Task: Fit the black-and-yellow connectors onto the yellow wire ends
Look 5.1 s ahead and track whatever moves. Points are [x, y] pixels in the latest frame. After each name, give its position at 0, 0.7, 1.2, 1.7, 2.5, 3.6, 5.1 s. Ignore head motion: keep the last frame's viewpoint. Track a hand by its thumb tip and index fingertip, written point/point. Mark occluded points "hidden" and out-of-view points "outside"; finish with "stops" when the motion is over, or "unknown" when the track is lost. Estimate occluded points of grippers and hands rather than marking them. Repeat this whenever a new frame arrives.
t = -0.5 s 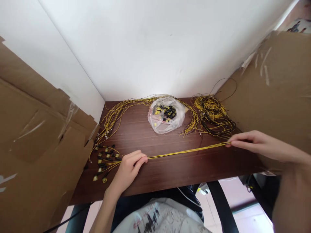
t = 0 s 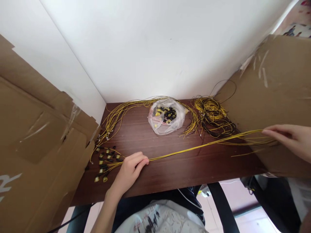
yellow wire bundle with connectors fitted: [187, 150] [190, 156] [185, 158] [181, 159] stops
left hand: [147, 159]/[147, 167] [148, 161]/[148, 167] [134, 139]/[134, 133] [130, 113]/[130, 106] [158, 122]/[158, 122] [140, 116]/[146, 114] [157, 125]/[161, 125]

